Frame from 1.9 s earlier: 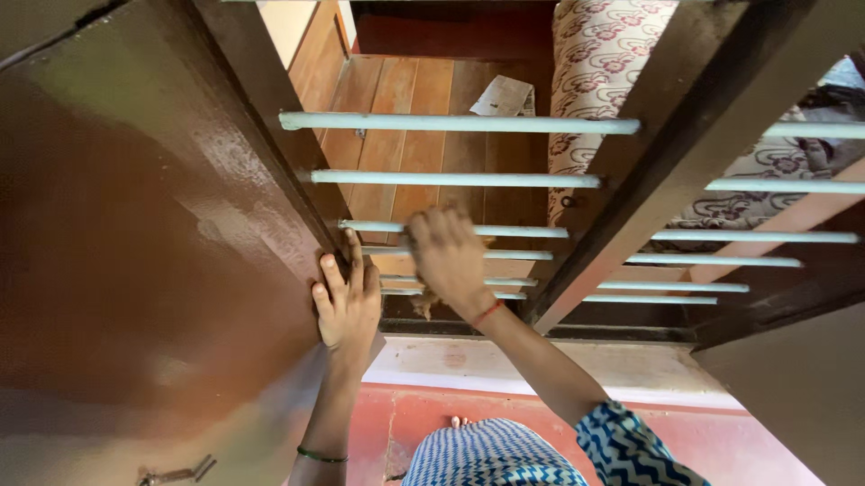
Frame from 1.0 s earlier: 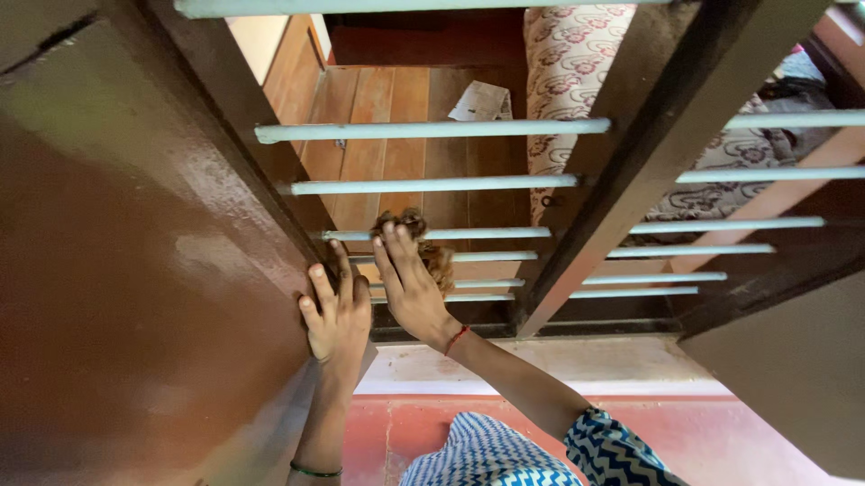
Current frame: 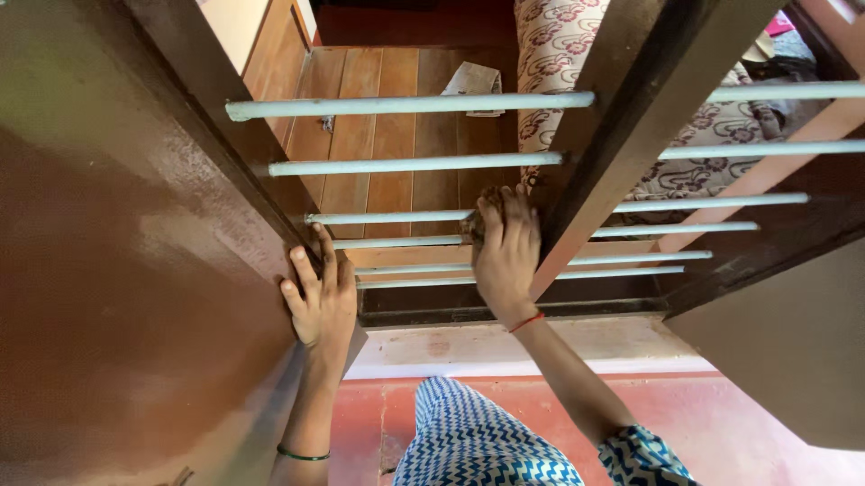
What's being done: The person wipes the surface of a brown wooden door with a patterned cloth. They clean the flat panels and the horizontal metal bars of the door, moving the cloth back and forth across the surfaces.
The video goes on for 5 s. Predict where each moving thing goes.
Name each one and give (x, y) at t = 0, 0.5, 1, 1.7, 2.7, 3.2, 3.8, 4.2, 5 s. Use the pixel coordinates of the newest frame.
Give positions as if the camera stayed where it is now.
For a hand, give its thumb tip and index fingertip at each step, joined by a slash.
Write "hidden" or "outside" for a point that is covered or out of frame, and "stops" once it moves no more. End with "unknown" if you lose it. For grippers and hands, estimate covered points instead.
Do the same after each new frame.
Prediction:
brown patterned cloth: (497, 216) (385, 216) (496, 217) (455, 238) (383, 246) (408, 256) (440, 211) (376, 262) (445, 245)
left hand: (337, 258)/(330, 262) (337, 260)/(331, 264) (333, 257)/(331, 272) (335, 257)/(329, 266) (411, 239)/(371, 195) (412, 217)/(395, 200) (472, 231)/(458, 193) (377, 214)/(364, 202) (432, 230)/(419, 191)
right hand: (483, 228)/(488, 201) (379, 247)/(365, 212) (504, 246)/(500, 207) (423, 250)/(437, 207) (453, 220)/(456, 205) (465, 215)/(461, 200) (465, 225)/(465, 208) (467, 217)/(462, 201) (461, 240)/(467, 180)

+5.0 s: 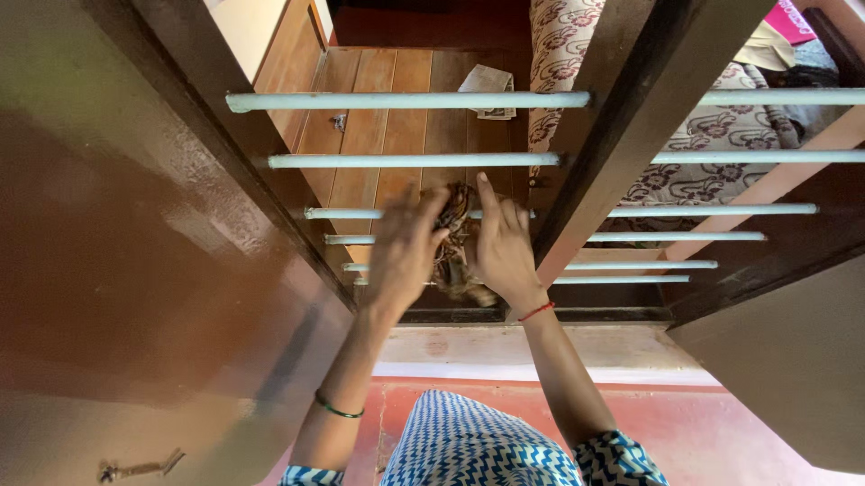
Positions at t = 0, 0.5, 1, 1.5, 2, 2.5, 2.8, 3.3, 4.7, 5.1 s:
brown patterned cloth: (457, 243) (439, 221) (510, 214) (505, 212) (391, 228) (404, 228) (383, 245) (441, 211) (441, 271) (409, 231)
left hand: (445, 227)/(433, 188) (378, 216)/(377, 205) (386, 211)/(375, 206) (384, 209)/(373, 207) (372, 219)/(367, 210) (441, 222)/(429, 202) (375, 213)/(364, 209) (486, 227)/(474, 194) (488, 171)/(470, 166) (382, 210)/(374, 195)
right hand: (473, 238)/(483, 179) (420, 220)/(416, 190) (508, 229)/(513, 183) (495, 230)/(504, 188) (404, 256)/(409, 202) (463, 224)/(464, 206) (461, 225)/(463, 209) (465, 228)/(481, 204) (473, 243)/(488, 199) (423, 256)/(426, 212)

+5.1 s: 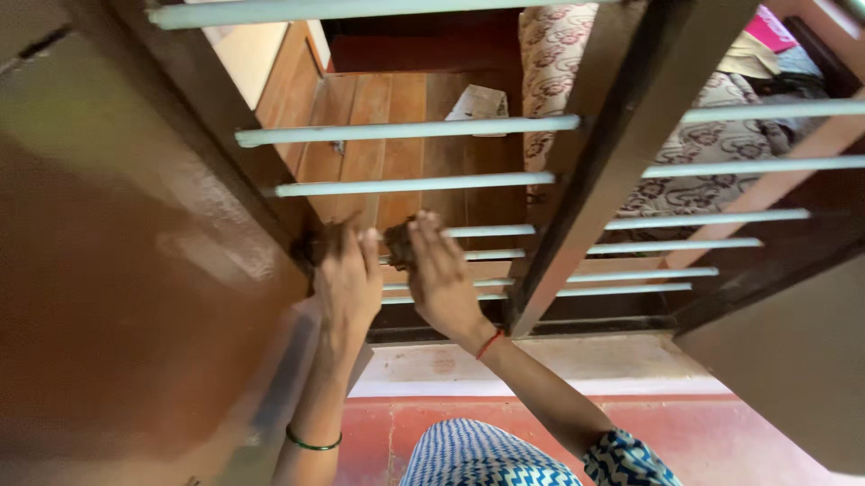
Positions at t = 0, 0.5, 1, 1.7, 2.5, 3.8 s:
brown patterned cloth: (403, 246) (436, 252) (466, 257) (495, 233) (491, 235) (467, 260)
left hand: (375, 227)/(366, 213) (337, 216)/(342, 173) (380, 230)/(358, 172) (389, 242)/(361, 173) (391, 245)/(363, 175) (349, 248)/(373, 214)
right hand: (417, 270)/(418, 226) (322, 270)/(313, 235) (474, 246)/(468, 237) (497, 247)/(511, 209) (495, 237)/(497, 211) (475, 289)/(474, 279)

